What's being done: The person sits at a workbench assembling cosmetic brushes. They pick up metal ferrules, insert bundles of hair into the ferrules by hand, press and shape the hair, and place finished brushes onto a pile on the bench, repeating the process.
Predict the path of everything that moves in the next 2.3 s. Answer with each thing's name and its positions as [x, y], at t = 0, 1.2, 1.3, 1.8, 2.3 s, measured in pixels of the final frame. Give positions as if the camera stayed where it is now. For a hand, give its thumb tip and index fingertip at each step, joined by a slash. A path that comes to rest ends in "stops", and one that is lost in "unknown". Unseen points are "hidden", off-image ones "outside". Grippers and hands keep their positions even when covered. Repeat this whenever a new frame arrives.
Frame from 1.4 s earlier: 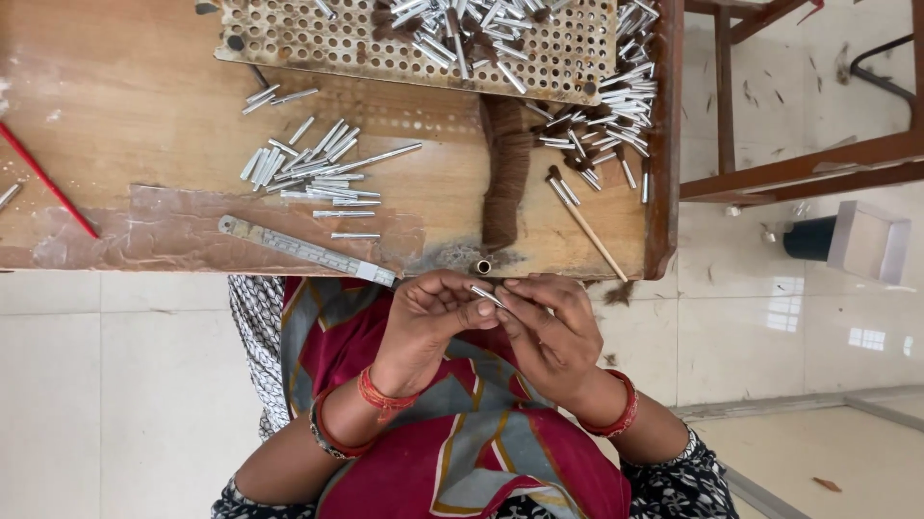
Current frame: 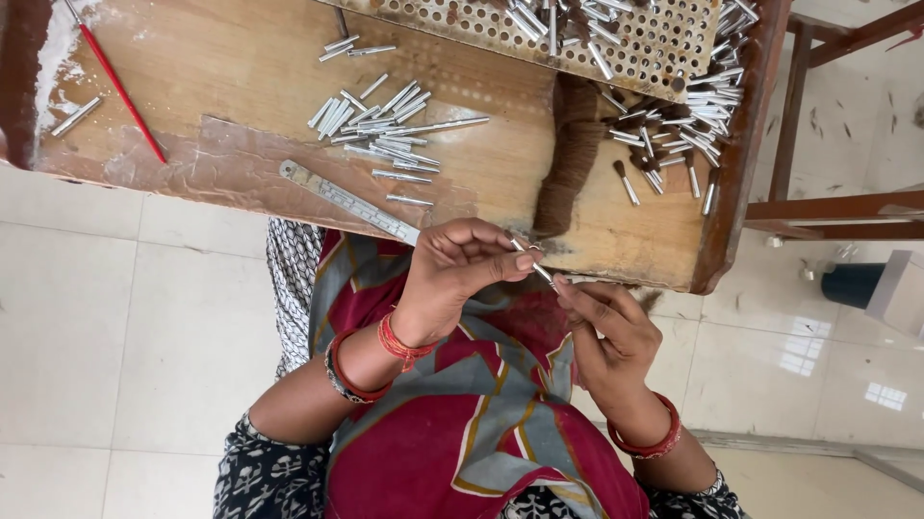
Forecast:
silver metal ferrule with brown hair tuft: [536, 265] [540, 278] [540, 278] [530, 287] [482, 284]
left hand: [513, 260]/[511, 245] [535, 294]/[536, 279] [536, 295]/[535, 278] [521, 303]/[507, 272] [432, 288]/[438, 267]
right hand: [572, 306]/[564, 281] [550, 282]/[550, 272] [552, 282]/[552, 272] [533, 297]/[539, 288] [494, 299]/[494, 280]

